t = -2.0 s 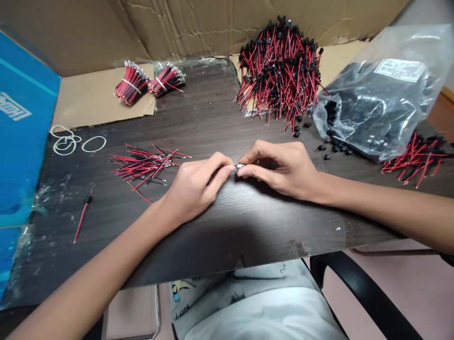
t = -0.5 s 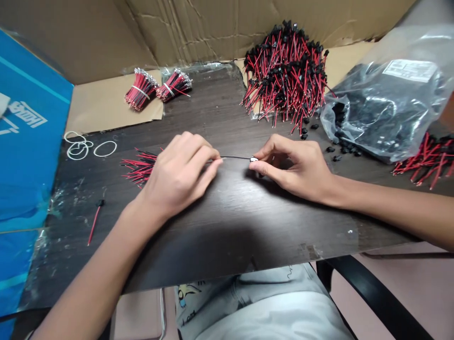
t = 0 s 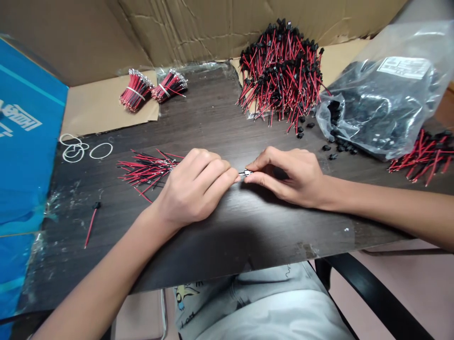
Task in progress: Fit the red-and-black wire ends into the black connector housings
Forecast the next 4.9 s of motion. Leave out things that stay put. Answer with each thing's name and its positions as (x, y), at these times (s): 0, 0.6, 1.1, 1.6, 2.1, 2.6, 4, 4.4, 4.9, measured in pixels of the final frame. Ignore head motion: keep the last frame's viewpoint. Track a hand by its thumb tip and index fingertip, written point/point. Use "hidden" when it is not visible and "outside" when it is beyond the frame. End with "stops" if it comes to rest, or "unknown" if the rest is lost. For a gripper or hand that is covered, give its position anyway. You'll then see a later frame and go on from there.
black connector housing: (247, 173) (246, 173) (250, 171) (249, 177) (246, 132) (245, 111) hidden hidden hidden
short black wire: (240, 173) hidden hidden hidden (233, 141) (238, 131) hidden hidden hidden
short red wire: hidden hidden (243, 173) (238, 158) (233, 143) (239, 131) hidden hidden hidden
left hand: (235, 179)/(236, 181) (238, 181)/(243, 182) (234, 180)/(245, 176) (242, 184)/(246, 185) (220, 159)/(224, 153) (222, 165)/(237, 140) (167, 151)/(173, 153) (159, 153)/(164, 159) (153, 150)/(160, 146)
right hand: (245, 182)/(249, 177) (244, 183)/(250, 179) (247, 183)/(252, 176) (247, 190)/(253, 183) (249, 177)/(230, 154) (252, 168)/(233, 150) (293, 123)/(305, 129) (304, 131)/(308, 137) (307, 137)/(307, 142)

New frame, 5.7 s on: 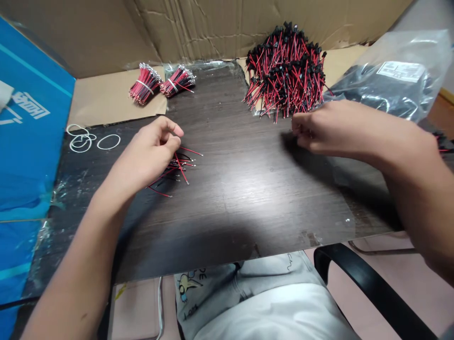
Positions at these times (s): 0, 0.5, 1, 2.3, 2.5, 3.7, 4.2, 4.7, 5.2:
black connector housing: hidden hidden (251, 154) (251, 167) (251, 166) (251, 168) (251, 166) (251, 170) (249, 175)
short black wire: hidden hidden hidden hidden hidden (243, 170) (237, 171) (231, 171) (225, 172)
left hand: (176, 142)/(180, 137) (183, 158)/(189, 159) (186, 160)/(189, 161) (194, 157)/(191, 163) (196, 150)/(193, 156) (241, 168)/(242, 172) (241, 169)/(243, 173) (241, 173)/(243, 177) (242, 174)/(244, 175)
right hand: (304, 136)/(303, 140) (265, 161)/(262, 162) (255, 162)/(256, 160) (250, 175)/(244, 161) (249, 177)/(242, 152) (249, 188)/(260, 171) (248, 187)/(261, 169) (247, 188)/(258, 172) (244, 184)/(255, 174)

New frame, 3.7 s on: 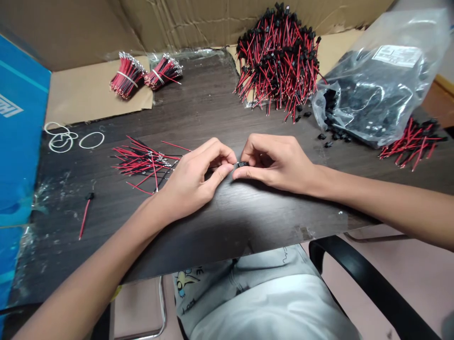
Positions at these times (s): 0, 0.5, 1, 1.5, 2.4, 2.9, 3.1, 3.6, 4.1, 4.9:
black connector housing: (240, 164) (241, 162) (241, 166) (240, 171) (238, 167) (241, 156) (245, 149) (245, 149) (243, 150) (239, 158)
short black wire: (233, 166) (227, 167) (221, 168) (214, 170) (213, 169) (224, 151) (227, 145) (227, 145) (226, 145) (230, 157)
short red wire: hidden hidden hidden hidden hidden hidden (184, 149) (189, 149) (200, 147) (228, 158)
left hand: (231, 165)/(232, 169) (231, 165)/(233, 170) (231, 170)/(234, 173) (233, 171)/(234, 171) (235, 170)/(229, 168) (204, 148)/(208, 142) (177, 135)/(181, 126) (187, 151)/(197, 146) (196, 149)/(209, 140) (221, 162)/(243, 144)
right hand: (237, 186)/(251, 167) (236, 185)/(252, 165) (236, 186)/(249, 169) (234, 181)/(246, 171) (240, 169)/(242, 172) (243, 159)/(247, 159) (245, 154)/(251, 155) (245, 154)/(252, 154) (242, 156)/(250, 156) (235, 167)/(247, 164)

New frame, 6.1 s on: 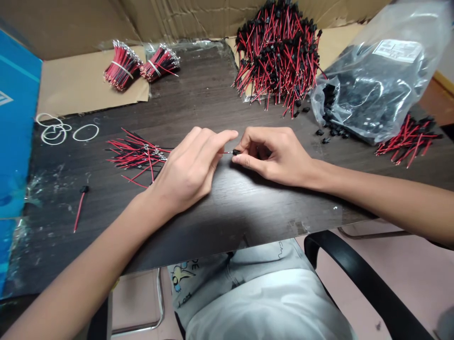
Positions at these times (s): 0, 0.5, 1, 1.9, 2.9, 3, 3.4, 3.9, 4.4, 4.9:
black connector housing: (236, 152) (236, 153) (236, 154) hidden (238, 138) (238, 138) (239, 130) (234, 112) (233, 103) hidden
short black wire: hidden hidden hidden hidden (231, 143) (231, 142) (234, 140) (233, 123) (224, 125) hidden
short red wire: (224, 153) (224, 152) (226, 154) hidden (231, 144) (232, 143) (234, 140) (233, 123) (225, 125) hidden
left hand: (220, 157)/(240, 136) (223, 155)/(237, 139) (223, 157)/(239, 146) (229, 163)/(243, 156) (222, 157)/(227, 147) (224, 158)/(229, 145) (230, 164)/(238, 155) (225, 162)/(236, 142) (222, 160)/(238, 141) (219, 158)/(231, 148)
right hand: (229, 166)/(242, 159) (230, 167)/(242, 160) (230, 168)/(244, 161) (231, 169)/(245, 165) (231, 148)/(240, 147) (231, 146)/(240, 146) (234, 142)/(248, 143) (242, 146)/(223, 134) (254, 149)/(218, 121) (300, 80)/(284, 34)

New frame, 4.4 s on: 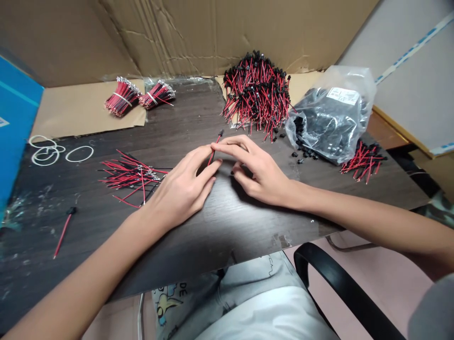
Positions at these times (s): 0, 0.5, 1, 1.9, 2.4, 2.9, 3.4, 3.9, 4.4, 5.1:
left hand: (212, 181)/(226, 164) (209, 179)/(220, 170) (203, 176)/(211, 171) (152, 151)/(156, 149) (166, 168)/(175, 167) (169, 169)/(177, 167) (176, 166)/(174, 171) (191, 163)/(198, 163) (213, 175)/(215, 175) (215, 177)/(213, 174)
right hand: (240, 170)/(208, 150) (274, 117)/(258, 87) (282, 98)/(282, 106) (283, 136)/(284, 140) (280, 139)/(282, 139) (232, 169)/(237, 168) (222, 180)/(226, 159) (219, 183)/(225, 168) (218, 185)/(224, 172) (219, 185)/(223, 172)

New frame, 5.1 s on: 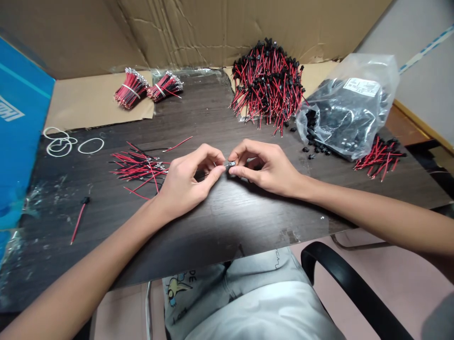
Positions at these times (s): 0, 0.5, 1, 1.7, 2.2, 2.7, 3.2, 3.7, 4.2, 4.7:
black connector housing: (231, 164) (232, 168) (233, 173) (234, 172) (234, 169) (231, 170) (230, 166) (228, 171) (240, 147) (238, 149)
short black wire: (223, 165) hidden hidden (213, 174) (214, 172) (214, 170) (214, 168) (211, 173) (222, 143) (220, 146)
short red wire: (178, 144) (178, 144) (178, 144) (178, 144) (178, 144) (178, 144) (178, 144) (178, 144) (178, 144) (189, 145)
left hand: (224, 170)/(222, 167) (226, 172)/(224, 169) (228, 177)/(227, 174) (228, 175)/(226, 168) (228, 175)/(226, 169) (228, 174)/(224, 170) (225, 170)/(223, 162) (227, 172)/(221, 165) (180, 133)/(172, 127) (187, 144)/(191, 138)
right hand: (228, 178)/(232, 165) (225, 180)/(239, 168) (228, 182)/(243, 179) (230, 189)/(237, 171) (229, 187)/(237, 169) (229, 189)/(232, 170) (229, 178)/(233, 168) (226, 181)/(235, 176) (235, 154)/(245, 154) (234, 157)/(243, 154)

